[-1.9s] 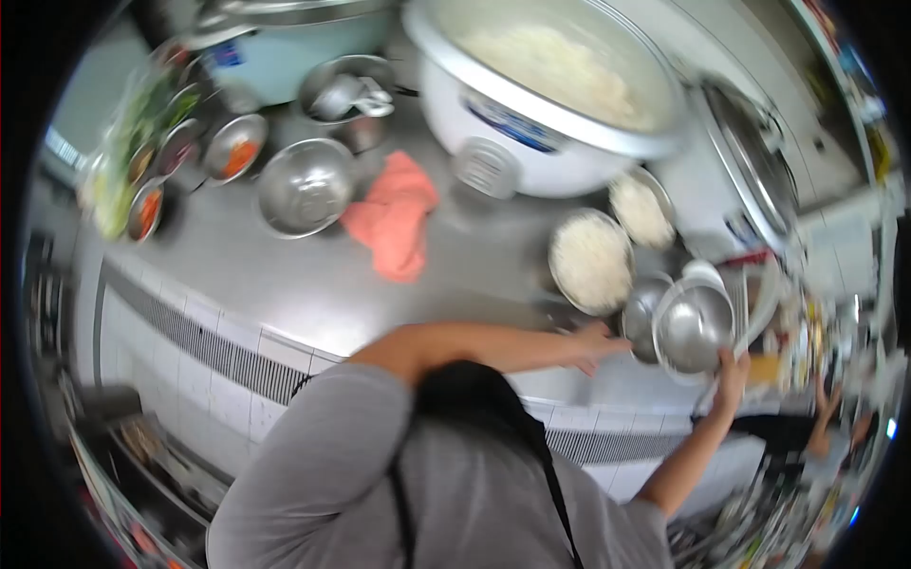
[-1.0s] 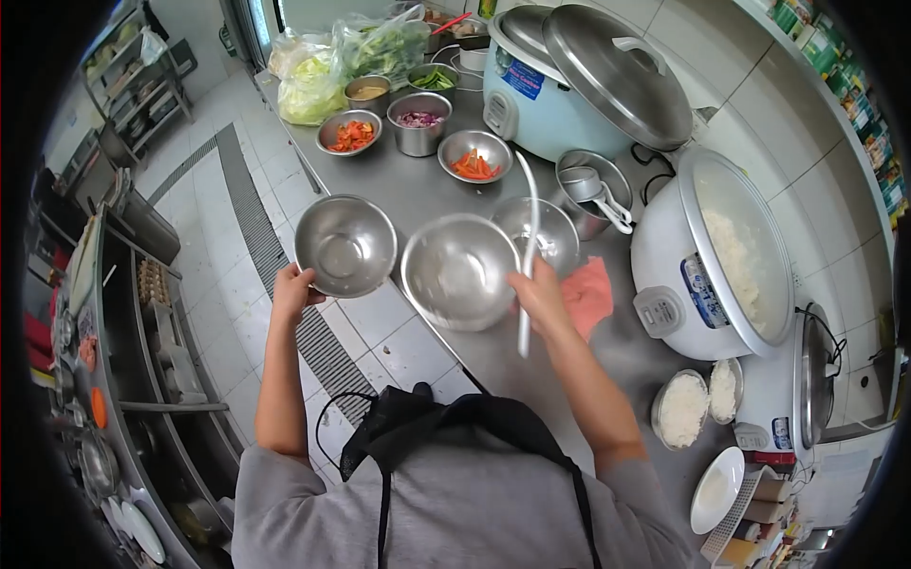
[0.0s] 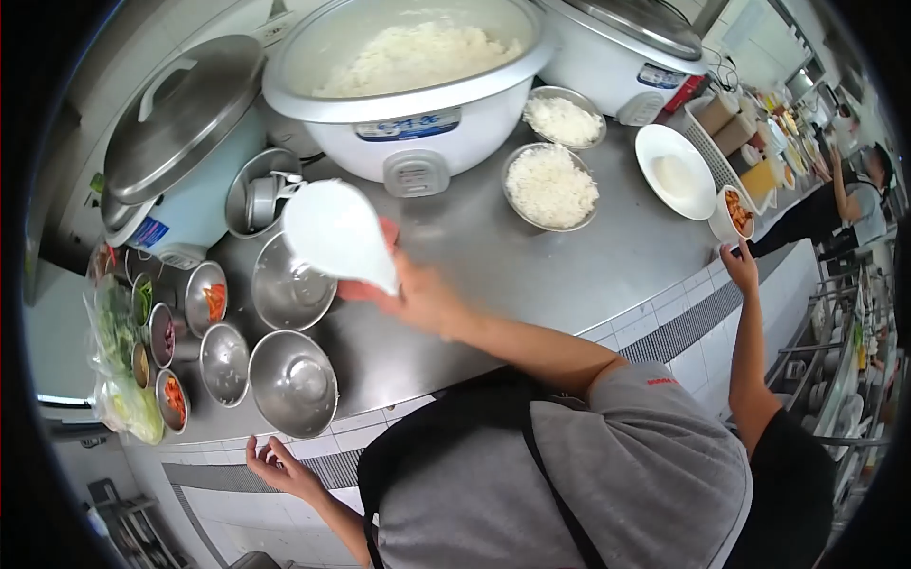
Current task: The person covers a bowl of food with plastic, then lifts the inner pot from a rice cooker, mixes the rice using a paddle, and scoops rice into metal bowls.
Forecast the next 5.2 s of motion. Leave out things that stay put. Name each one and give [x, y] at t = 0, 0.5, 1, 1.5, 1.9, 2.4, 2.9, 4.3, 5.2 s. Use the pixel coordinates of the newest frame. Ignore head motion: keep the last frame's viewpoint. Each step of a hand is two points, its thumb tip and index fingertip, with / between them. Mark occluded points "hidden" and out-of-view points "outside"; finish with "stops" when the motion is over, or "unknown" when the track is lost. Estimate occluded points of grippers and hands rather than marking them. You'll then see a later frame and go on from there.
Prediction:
white rice paddle: [356, 253] [312, 389] [372, 308] [445, 268] [453, 296] [513, 313] [752, 265] [851, 298] [853, 241]
coral red cloth: [384, 242] [359, 250] [563, 248] [636, 213] [693, 308] [600, 239] [600, 239] hidden hidden
white paper bowl of glazed meat: [735, 215] [735, 215] [735, 215] [735, 215] [735, 215] [735, 216] [757, 269] [839, 335] [851, 277]
left hand: [267, 438]/[253, 434] [314, 363]/[313, 347] [393, 299]/[397, 303] [459, 287]/[453, 270] [463, 318]/[466, 300] [521, 335]/[520, 319] [749, 279]/[744, 267] [848, 299]/[846, 297] [851, 244]/[849, 241]
right hand: [382, 291]/[392, 255] [371, 277]/[365, 250] [583, 255]/[583, 239] [645, 235]/[649, 220] [720, 295]/[717, 293] [750, 234]/[741, 240] [763, 288]/[756, 285] [835, 344]/[833, 343] [850, 284]/[848, 283]

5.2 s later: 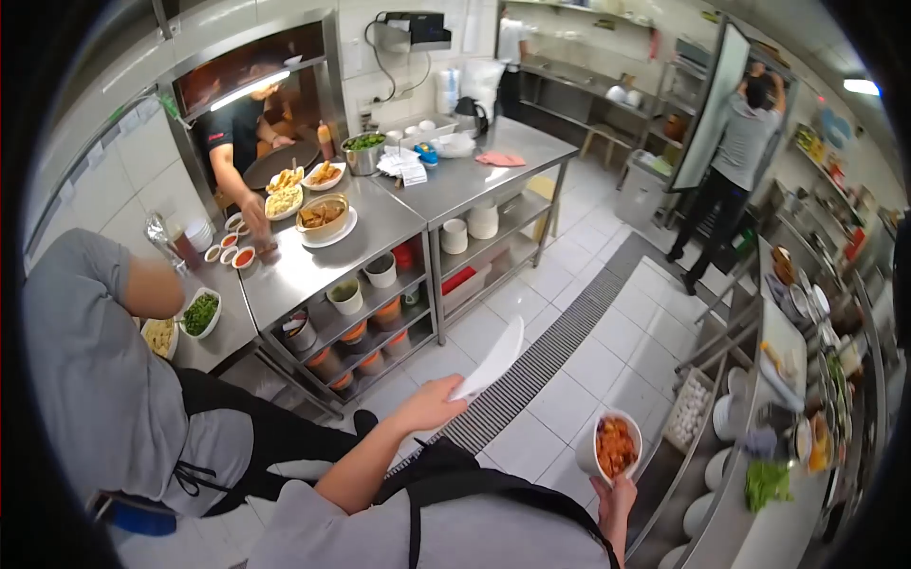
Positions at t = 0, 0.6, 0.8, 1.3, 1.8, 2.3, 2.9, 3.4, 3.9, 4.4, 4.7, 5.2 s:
white rice paddle: [477, 378] [502, 236] [481, 211] [478, 147] [445, 118] [435, 126] stops
white paper bowl of glazed meat: [613, 447] [529, 194] [491, 167] [476, 150] [476, 150] [476, 150] [494, 143] [486, 155] [485, 153] [475, 153] [468, 153] [465, 159]
light pink cloth: [500, 158] [500, 158] [500, 158] [500, 158] [500, 158] [500, 158] [515, 141] [509, 143] [512, 152] [507, 152] [498, 151] [492, 157]
left hand: [461, 400]/[465, 385] [502, 236]/[500, 233] [494, 208]/[492, 206] [500, 141]/[493, 141] [507, 150]/[504, 150] [501, 153]/[499, 150] [509, 152]/[508, 150] [499, 165]/[493, 168] [493, 162]/[496, 165] [480, 164]/[486, 166] [477, 167]/[485, 170] [461, 169]/[472, 179]
right hand: [618, 467]/[616, 460] [545, 208]/[538, 210] [508, 171]/[503, 173] [511, 152]/[502, 156] [465, 118]/[458, 112] [499, 150]/[499, 150] [513, 154]/[507, 149] [505, 142]/[499, 140] [502, 150]/[497, 148] [496, 156]/[491, 151] [486, 156]/[481, 152] [482, 154]/[476, 149]

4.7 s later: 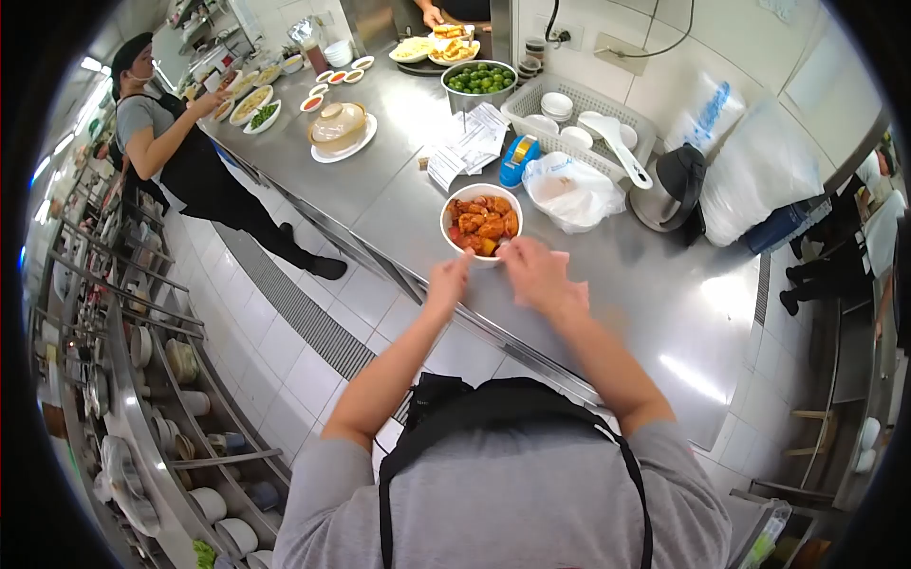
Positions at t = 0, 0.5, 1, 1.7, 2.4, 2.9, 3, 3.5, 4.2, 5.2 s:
white paper bowl of glazed meat: [481, 223] [461, 224] [471, 227] [490, 229] [499, 219] [499, 219] [499, 219] [502, 214] stops
light pink cloth: [558, 282] [518, 274] [512, 282] [539, 257] [533, 279] [587, 283] [590, 258] [551, 249] [667, 313] [662, 315]
left hand: [466, 255]/[461, 272] [421, 229]/[421, 257] [431, 226]/[427, 251] [454, 228]/[454, 231] [522, 272]/[535, 260] [563, 285]/[559, 266] [505, 261]/[500, 257] [477, 227]/[477, 233] [535, 402]/[541, 386] [467, 431]/[472, 431]
right hand: [508, 261]/[504, 248] [503, 251]/[495, 234] [504, 261]/[501, 242] [543, 209]/[542, 198] [559, 288]/[553, 281] [577, 283]/[576, 269] [592, 245]/[597, 230] [549, 237]/[544, 227] [649, 351]/[654, 337] [632, 295]/[631, 282]

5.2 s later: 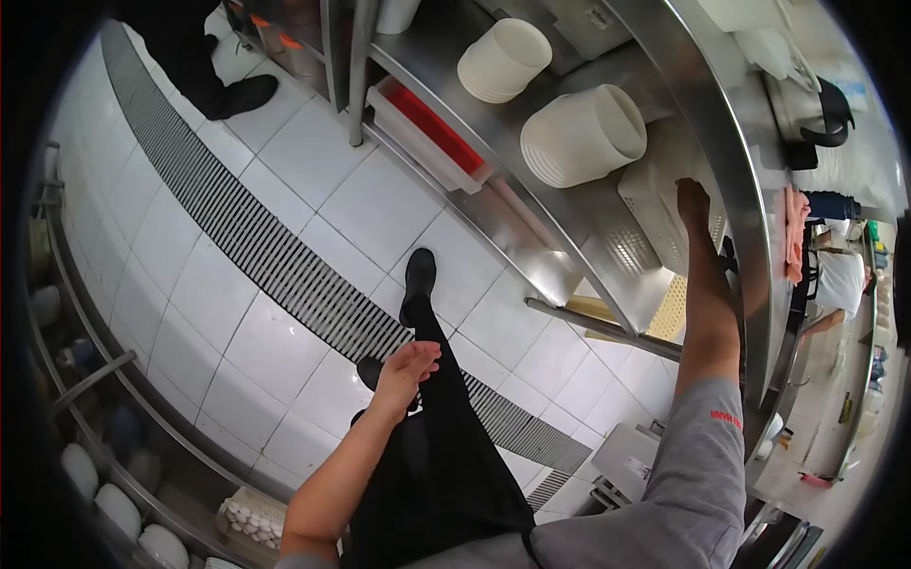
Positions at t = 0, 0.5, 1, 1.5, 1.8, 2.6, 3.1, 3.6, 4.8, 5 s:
clear round plastic lid: hidden hidden hidden hidden hidden [562, 324] [823, 70] outside outside outside
left hand: [431, 348]/[437, 346] [447, 348]/[452, 346] [452, 347]/[455, 345] [464, 346]/[466, 341] [564, 327]/[558, 317] [571, 306]/[567, 275] unknown
right hand: [680, 184]/[680, 168] [697, 185]/[695, 174] [696, 173]/[709, 155] [704, 215]/[714, 202] [699, 241]/[712, 231] [707, 270]/[703, 255] [845, 96]/[835, 79] unknown

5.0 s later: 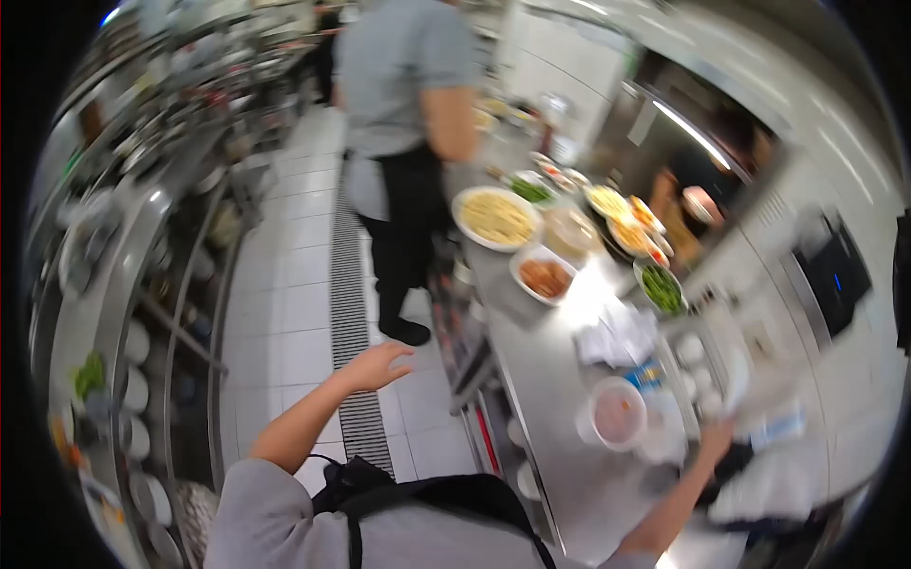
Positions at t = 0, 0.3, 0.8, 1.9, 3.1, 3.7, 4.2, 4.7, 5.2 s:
white rice paddle: [733, 395] [534, 365] [294, 220] [410, 159] [374, 49] [441, 22] [474, 39] [466, 42] [446, 41]
left hand: [408, 367]/[410, 349] [235, 340]/[230, 327] [193, 229]/[194, 218] [277, 89]/[278, 86] [351, 48]/[351, 48] [413, 25]/[416, 23] [451, 29]/[453, 28] stops
right hand: [708, 421]/[724, 414] [509, 356]/[507, 342] [286, 225]/[292, 220] [400, 164]/[403, 162] [374, 49]/[377, 49] [438, 21]/[443, 20] [473, 37]/[475, 37] [463, 41]/[466, 42] [445, 38]/[448, 40]

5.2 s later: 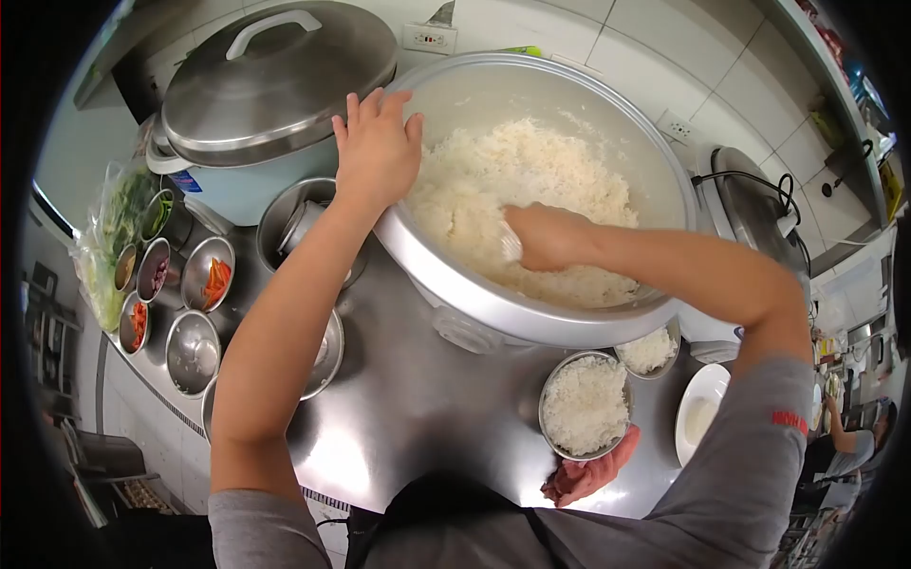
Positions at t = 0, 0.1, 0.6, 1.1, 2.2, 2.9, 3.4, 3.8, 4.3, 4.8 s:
white rice paddle: [512, 242] [552, 236] [522, 190] [551, 156] [613, 206] [627, 480] [632, 485] [704, 505] [752, 479] [762, 466]
left hand: [416, 114]/[401, 89] [415, 118]/[402, 93] [414, 116]/[399, 92] [413, 121]/[399, 97] [408, 114]/[401, 91] [516, 476]/[525, 464] [475, 461]/[480, 449] [581, 505]/[585, 492] [759, 415]/[747, 396] [753, 398]/[749, 373]
right hand: [540, 248]/[521, 225] [568, 234]/[542, 210] [559, 196]/[550, 184] [575, 156]/[563, 141] [635, 202]/[626, 183] [609, 486]/[612, 481] [617, 483]/[620, 476] [714, 492]/[711, 491] [764, 465]/[757, 462] [767, 455]/[768, 451]

